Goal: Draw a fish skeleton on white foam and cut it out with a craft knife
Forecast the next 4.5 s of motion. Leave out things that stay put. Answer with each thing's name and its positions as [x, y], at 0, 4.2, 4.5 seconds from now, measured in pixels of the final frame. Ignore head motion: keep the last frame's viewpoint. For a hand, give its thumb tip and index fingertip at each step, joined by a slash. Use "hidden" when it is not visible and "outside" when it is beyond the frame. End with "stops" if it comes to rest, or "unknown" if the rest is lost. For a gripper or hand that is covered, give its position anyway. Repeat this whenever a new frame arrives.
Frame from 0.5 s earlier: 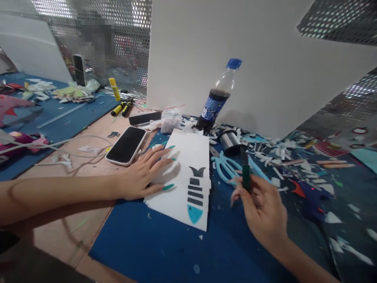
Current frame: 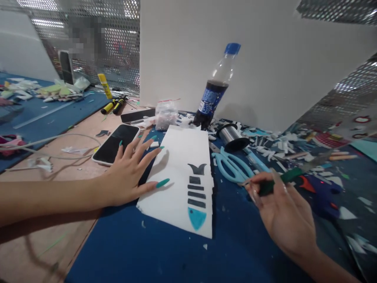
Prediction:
green craft knife: [284, 178] hidden [199, 202]
white foam sheet with fish skeleton drawing: [181, 178] [178, 171] [178, 171]
left hand: [159, 180]/[160, 151] [154, 210]/[174, 171] [159, 218]/[175, 172]

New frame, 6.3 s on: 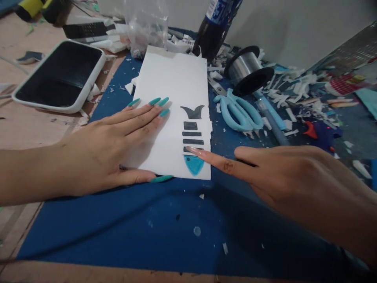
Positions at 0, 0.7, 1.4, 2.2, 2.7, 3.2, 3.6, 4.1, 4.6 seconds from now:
green craft knife: hidden hidden hidden [206, 156] [216, 158] [206, 161] [197, 163] stops
white foam sheet with fish skeleton drawing: [173, 116] [174, 114] [176, 111] [176, 111] [176, 112] [181, 120] [178, 122] stops
left hand: [151, 175]/[169, 117] [146, 171]/[170, 117] [133, 156]/[163, 121] [132, 159]/[161, 125] [136, 160]/[161, 124] [147, 170]/[173, 122] [149, 181]/[175, 123] [149, 173]/[174, 123] [148, 171]/[173, 123]
right hand: [260, 159]/[198, 151] [251, 159]/[198, 150] [249, 160]/[205, 148] [261, 160]/[218, 148] [270, 166]/[232, 157] unknown

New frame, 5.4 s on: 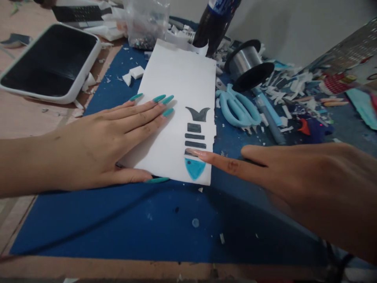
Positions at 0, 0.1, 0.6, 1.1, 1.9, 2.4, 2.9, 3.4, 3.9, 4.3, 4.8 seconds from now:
green craft knife: [193, 156] [192, 155] [192, 155] [192, 155] hidden hidden hidden [196, 149] [196, 148] [194, 148] hidden
left hand: [141, 166]/[173, 116] [143, 167]/[172, 116] [145, 167]/[171, 118] [140, 160]/[169, 118] [142, 175]/[166, 120] [141, 164]/[167, 119] [145, 167]/[172, 119] [151, 170]/[175, 116] [148, 164]/[175, 115] [148, 169]/[175, 114] [147, 169]/[177, 116]
right hand: [265, 175]/[202, 153] [272, 172]/[201, 152] [272, 174]/[199, 154] [263, 156]/[201, 152] [262, 162]/[207, 153] [274, 174]/[219, 160] unknown

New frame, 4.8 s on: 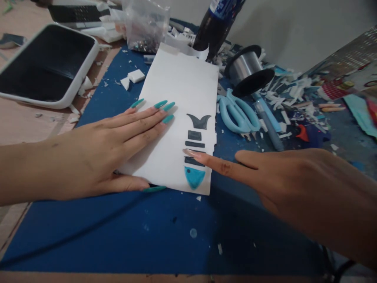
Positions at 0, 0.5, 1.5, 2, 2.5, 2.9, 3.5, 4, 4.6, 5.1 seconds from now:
left hand: [144, 179]/[175, 124] [141, 170]/[173, 124] [140, 171]/[171, 125] [138, 171]/[166, 127] [148, 185]/[175, 124] [150, 182]/[174, 122] [150, 183]/[173, 123] [150, 183]/[173, 123] [150, 184]/[176, 124] [151, 183]/[177, 124]

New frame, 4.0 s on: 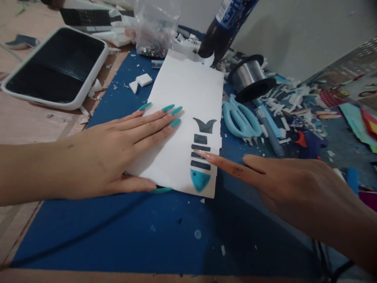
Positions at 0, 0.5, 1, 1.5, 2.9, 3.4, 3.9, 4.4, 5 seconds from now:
green craft knife: hidden hidden hidden [197, 156] [228, 156] [201, 151] [200, 152] [197, 150] [196, 150]
right hand: [264, 169]/[210, 154] [270, 169]/[208, 158] [265, 165]/[199, 156] [256, 164]/[203, 155] [290, 167]/[249, 156] [259, 159]/[215, 149] [259, 159]/[209, 149] [259, 158]/[204, 147] [251, 157]/[203, 149]

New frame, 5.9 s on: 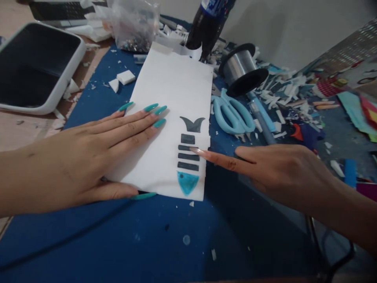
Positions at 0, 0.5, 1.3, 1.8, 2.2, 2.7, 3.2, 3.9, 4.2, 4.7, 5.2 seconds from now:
green craft knife: [196, 153] [225, 160] [188, 157] [187, 158] [187, 158] hidden hidden [191, 159] [198, 160] [209, 160] [225, 143]
white foam sheet with fish skeleton drawing: [171, 123] [171, 123] [168, 133] stops
left hand: [133, 187]/[158, 131] [134, 189]/[158, 129] [134, 198]/[161, 134] [135, 197]/[160, 134] [133, 199]/[161, 134] [134, 198]/[162, 133] [133, 195]/[160, 135] unknown
right hand: [254, 155]/[210, 150] [283, 166]/[239, 158] [250, 163]/[197, 157] [245, 162]/[198, 156] [246, 162]/[197, 155] [253, 160]/[186, 154] [246, 160]/[186, 154] [257, 162]/[202, 156] [268, 159]/[211, 156] [277, 162]/[222, 159] [298, 159]/[239, 143]

